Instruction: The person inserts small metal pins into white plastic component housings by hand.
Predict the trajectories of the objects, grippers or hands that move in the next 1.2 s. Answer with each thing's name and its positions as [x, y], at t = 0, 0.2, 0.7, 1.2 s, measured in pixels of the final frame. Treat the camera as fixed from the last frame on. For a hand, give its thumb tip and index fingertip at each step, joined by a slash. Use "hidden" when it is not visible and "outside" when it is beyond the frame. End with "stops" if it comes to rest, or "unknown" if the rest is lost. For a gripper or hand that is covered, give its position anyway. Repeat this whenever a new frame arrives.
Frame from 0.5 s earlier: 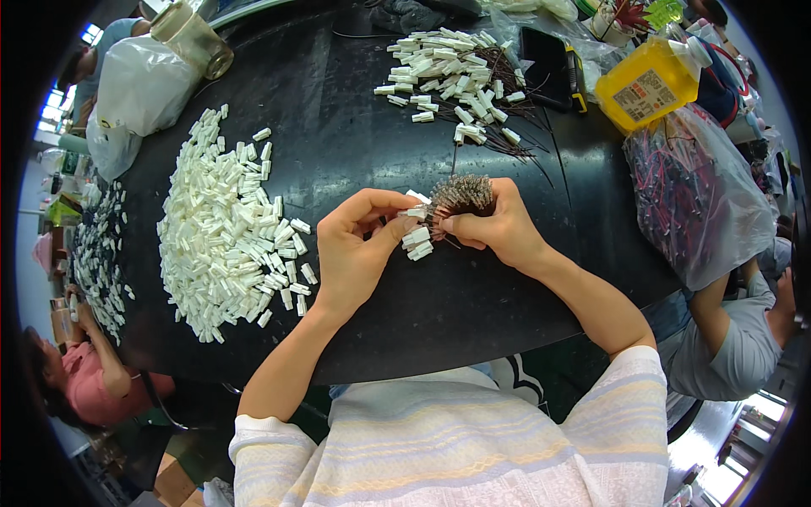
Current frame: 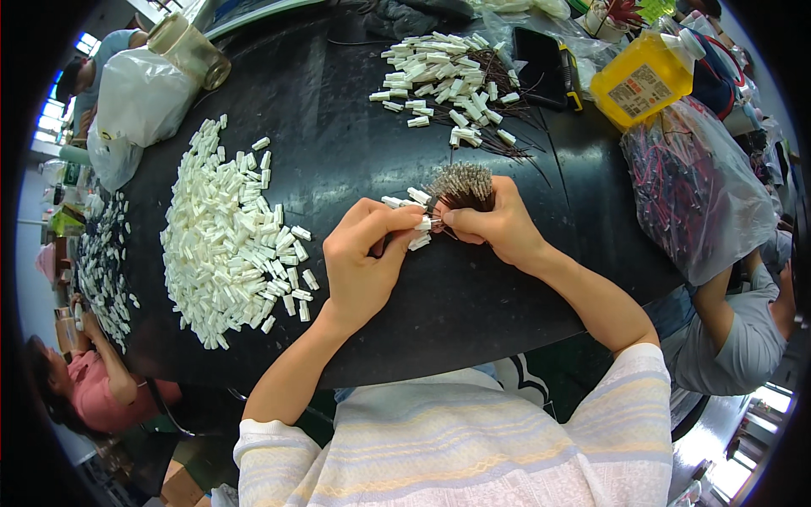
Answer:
bundle of brown wires with metal pins: [460, 189] [456, 200] [460, 195] [484, 162]
left hand: [409, 231]/[412, 219] [411, 228]/[419, 217] [404, 224]/[411, 217] [282, 166]/[276, 142]
right hand: [444, 216]/[442, 213] [439, 226]/[434, 216] [436, 217]/[437, 214] [465, 171]/[460, 177]

